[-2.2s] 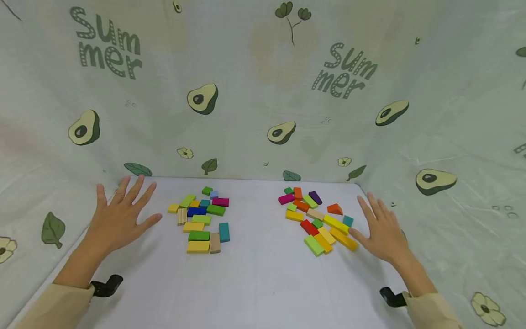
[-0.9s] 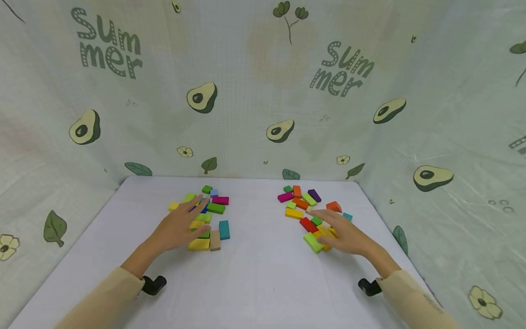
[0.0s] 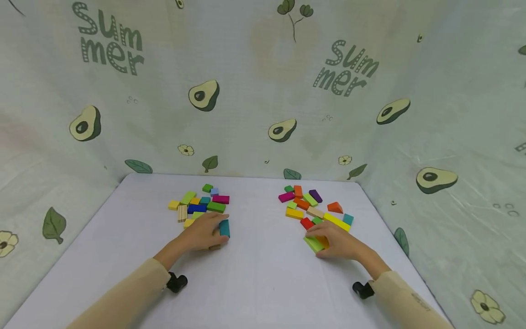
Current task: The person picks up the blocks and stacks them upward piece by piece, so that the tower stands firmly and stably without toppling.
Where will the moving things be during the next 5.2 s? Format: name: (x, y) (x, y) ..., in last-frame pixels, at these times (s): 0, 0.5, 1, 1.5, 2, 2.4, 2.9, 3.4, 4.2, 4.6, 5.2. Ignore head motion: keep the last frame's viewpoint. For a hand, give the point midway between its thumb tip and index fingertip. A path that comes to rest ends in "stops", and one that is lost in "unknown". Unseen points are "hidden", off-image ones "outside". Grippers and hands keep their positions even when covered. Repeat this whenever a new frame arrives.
teal rectangular block: (224, 228) (226, 229) (230, 231) (241, 233) (248, 233) stops
light green rectangular block: (314, 244) (312, 243) (302, 241) (284, 235) (267, 232) (263, 232) (260, 232) stops
yellow rectangular block: (295, 213) (295, 213) (295, 213) (295, 213) (295, 213) (295, 213) (295, 213) (295, 213) (294, 212) (288, 216) (284, 221)
left hand: (227, 230) (228, 232) (233, 233) (245, 236) (252, 236) stops
right hand: (313, 249) (312, 248) (303, 245) (284, 238) (266, 236) (262, 236) (261, 235) (258, 235) (296, 215) (288, 219) (284, 224)

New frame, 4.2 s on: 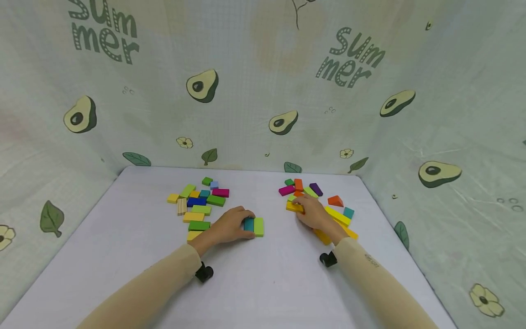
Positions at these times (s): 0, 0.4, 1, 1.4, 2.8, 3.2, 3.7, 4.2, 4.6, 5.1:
yellow rectangular block: (294, 207) (289, 211) (284, 216) (274, 225) (264, 226) stops
red rectangular block: (309, 219) (309, 219) (309, 219) (309, 219) (309, 219) (307, 220) (304, 222) (290, 227) (275, 228) (273, 226)
right hand: (296, 209) (288, 213) (284, 219) (273, 229) (264, 228) (301, 223) (302, 226) (290, 230) (274, 231) (267, 230)

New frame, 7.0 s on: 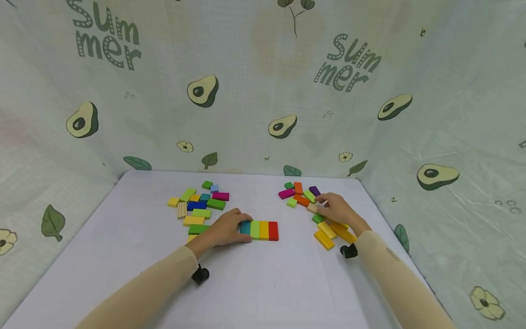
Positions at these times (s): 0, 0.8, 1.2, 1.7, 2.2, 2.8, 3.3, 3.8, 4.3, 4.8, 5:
plain wooden block: (314, 208) (314, 208) (286, 209) (265, 214) (258, 215) (250, 216) stops
right hand: (318, 207) (317, 209) (289, 211) (268, 215) (260, 215) (253, 217) (253, 217) (285, 217) (329, 238) (324, 246) (319, 244)

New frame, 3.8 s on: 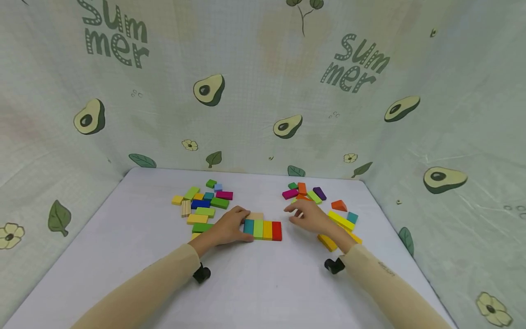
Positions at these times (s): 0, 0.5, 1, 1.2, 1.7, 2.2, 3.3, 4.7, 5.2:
yellow rectangular block: (327, 241) (327, 240) (323, 241) (318, 240) (290, 220) (276, 216) (272, 217) stops
right hand: (289, 218) (333, 239) (328, 247) (323, 245) (296, 222) (280, 217) (273, 221) (276, 230) (276, 230)

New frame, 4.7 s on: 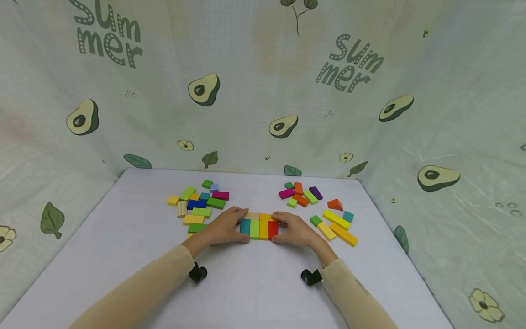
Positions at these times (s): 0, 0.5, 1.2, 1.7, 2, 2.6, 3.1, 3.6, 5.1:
green rectangular block: (216, 203) (216, 203) (217, 204) (220, 207) (223, 204) (254, 239) (262, 243) (264, 243) (268, 243)
left hand: (251, 227) (249, 228) (218, 206) (219, 209) (224, 207) (256, 242) (265, 248) stops

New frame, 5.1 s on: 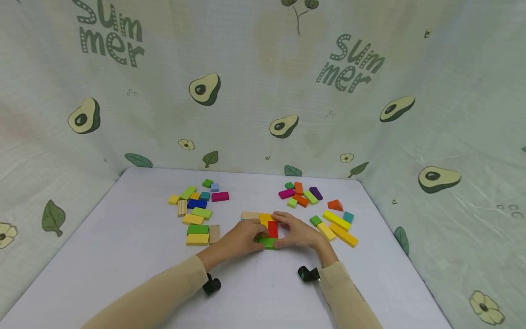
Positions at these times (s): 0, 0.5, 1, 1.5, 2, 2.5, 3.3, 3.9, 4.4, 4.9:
plain wooden block: (215, 234) (215, 234) (214, 236) (226, 243) (231, 244) (242, 245) (250, 242) stops
left hand: (267, 245) (225, 231) (219, 245) (226, 248) (230, 247) (241, 248) (248, 246) (249, 242) (248, 228) (248, 231)

